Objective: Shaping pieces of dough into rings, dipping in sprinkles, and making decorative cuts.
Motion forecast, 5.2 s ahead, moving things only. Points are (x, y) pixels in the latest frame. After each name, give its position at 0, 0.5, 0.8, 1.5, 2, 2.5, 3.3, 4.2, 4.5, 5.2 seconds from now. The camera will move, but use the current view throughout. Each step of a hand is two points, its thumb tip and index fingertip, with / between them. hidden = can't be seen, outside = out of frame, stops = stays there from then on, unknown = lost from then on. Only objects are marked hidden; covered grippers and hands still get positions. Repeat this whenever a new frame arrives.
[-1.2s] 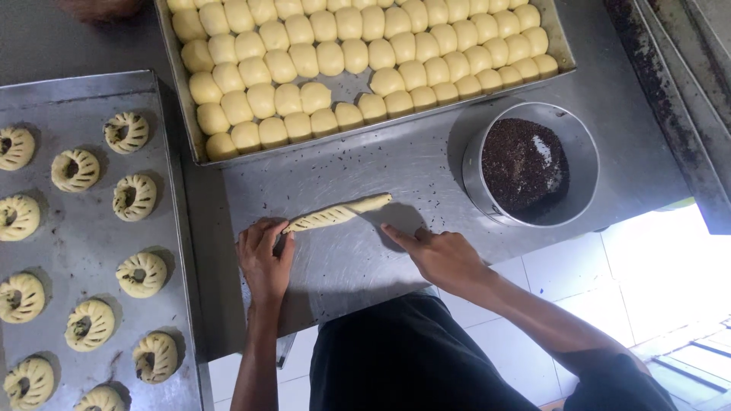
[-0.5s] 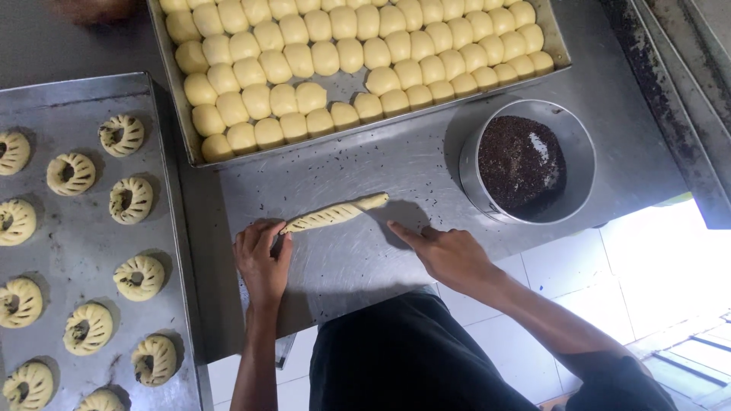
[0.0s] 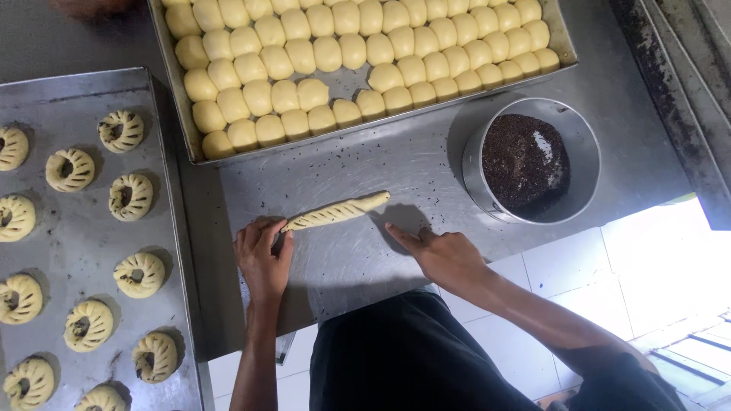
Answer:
metal knife: (391, 231) (400, 227) (397, 229) (408, 226) (416, 222) (412, 224) (417, 223) (458, 183) (478, 191) (474, 181)
round metal tin of chocolate sprinkles: (536, 161) (536, 161) (536, 161) (536, 161) (536, 161) (536, 161) (536, 161) (541, 158) (565, 145) (566, 144)
right hand: (427, 247)/(390, 225) (427, 242)/(399, 220) (429, 245)/(395, 222) (435, 243)/(405, 222) (440, 241)/(416, 220) (436, 243)/(409, 220) (444, 240)/(417, 219) (466, 203)/(465, 177) (486, 209)/(492, 190) (393, 202)/(383, 189)

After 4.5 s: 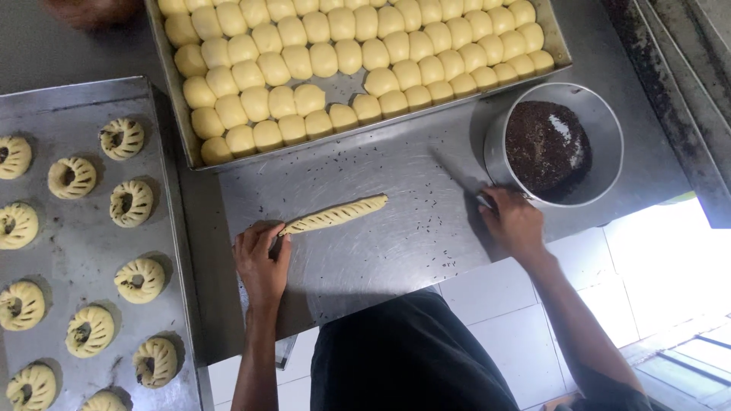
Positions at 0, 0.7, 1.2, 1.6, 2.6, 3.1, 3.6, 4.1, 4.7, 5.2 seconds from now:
scored strip of dough: (335, 216) (333, 216) (334, 214) (337, 218) (334, 220) (335, 217) (338, 218) (340, 226) (351, 242) (340, 247)
left hand: (287, 239)/(280, 227) (286, 239)/(279, 231) (265, 242)/(263, 236) (258, 251)/(256, 243) (296, 269)/(253, 245) (278, 257)/(265, 254) (260, 263)/(251, 268) (245, 253)/(259, 255) (276, 240)/(284, 242) (319, 204)/(326, 214)
right hand: (483, 210)/(488, 191) (390, 205)/(380, 192) (407, 198)/(401, 191) (415, 203)/(409, 195) (393, 229)/(404, 188) (408, 219)/(408, 205) (425, 211)/(429, 212) (409, 187)/(398, 190) (410, 192)/(402, 195) (338, 209)/(336, 207)

